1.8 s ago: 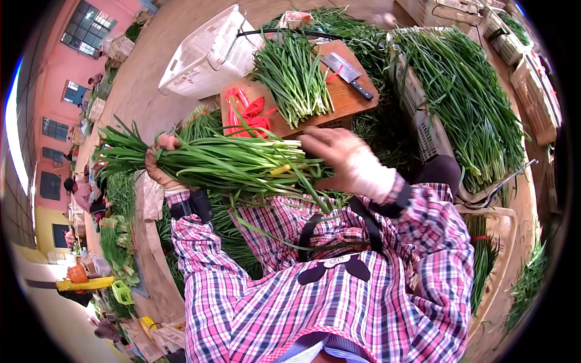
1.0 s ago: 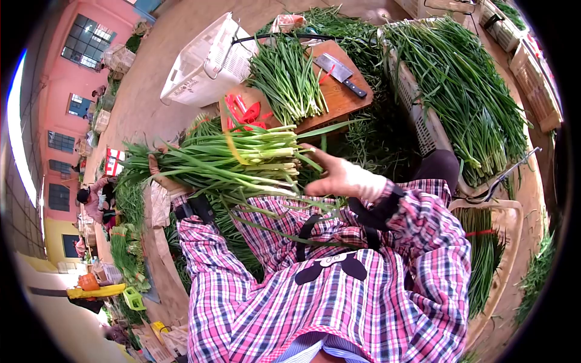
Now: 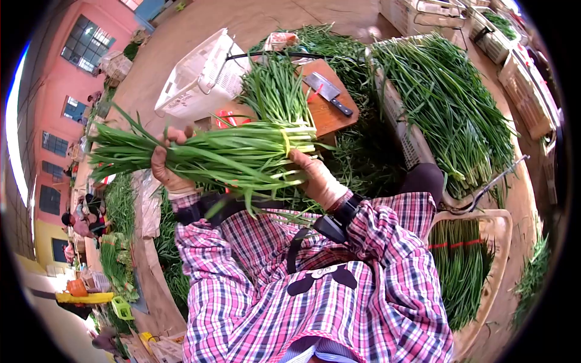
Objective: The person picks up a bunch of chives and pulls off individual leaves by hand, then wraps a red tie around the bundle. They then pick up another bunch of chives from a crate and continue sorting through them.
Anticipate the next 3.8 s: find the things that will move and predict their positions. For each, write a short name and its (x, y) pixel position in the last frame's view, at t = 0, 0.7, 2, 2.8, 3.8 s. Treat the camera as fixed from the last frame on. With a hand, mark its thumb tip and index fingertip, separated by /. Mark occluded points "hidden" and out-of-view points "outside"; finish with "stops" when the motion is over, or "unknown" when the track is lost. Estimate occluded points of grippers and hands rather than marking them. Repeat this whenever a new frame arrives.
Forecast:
bunch of green chives: (213, 154) (229, 160) (213, 167) (210, 173) (218, 174)
left hand: (158, 150)/(169, 138) (167, 172)/(178, 150) (154, 161)/(164, 160) (150, 164)/(157, 169) (155, 165)/(167, 169)
right hand: (295, 155)/(286, 158) (333, 211)/(318, 212) (327, 196)/(319, 175) (301, 177)/(304, 163) (297, 183)/(297, 173)

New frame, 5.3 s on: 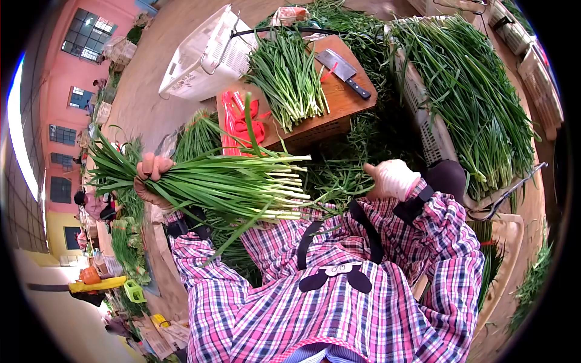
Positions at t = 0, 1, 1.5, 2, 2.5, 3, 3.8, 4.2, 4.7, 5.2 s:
bunch of green chives: (209, 181) (206, 224) (215, 245) (219, 257) (216, 200) (224, 185) (233, 192) (230, 199) (220, 185) (205, 191)
left hand: (136, 182)/(144, 181) (151, 260)/(159, 251) (157, 287)/(157, 281) (156, 295)/(158, 289) (122, 190)/(128, 186) (139, 181)/(145, 180) (146, 172)/(153, 174) (146, 176)/(153, 175) (142, 179)/(148, 179) (135, 197)/(138, 197)
right hand: (364, 196)/(367, 168) (353, 167)/(352, 149) (311, 183)/(299, 177) (340, 169)/(331, 135) (308, 219)/(300, 222) (332, 183)/(318, 139) (302, 192)/(290, 181) (314, 201)/(301, 183) (372, 176)/(370, 181) (411, 167)/(403, 159)

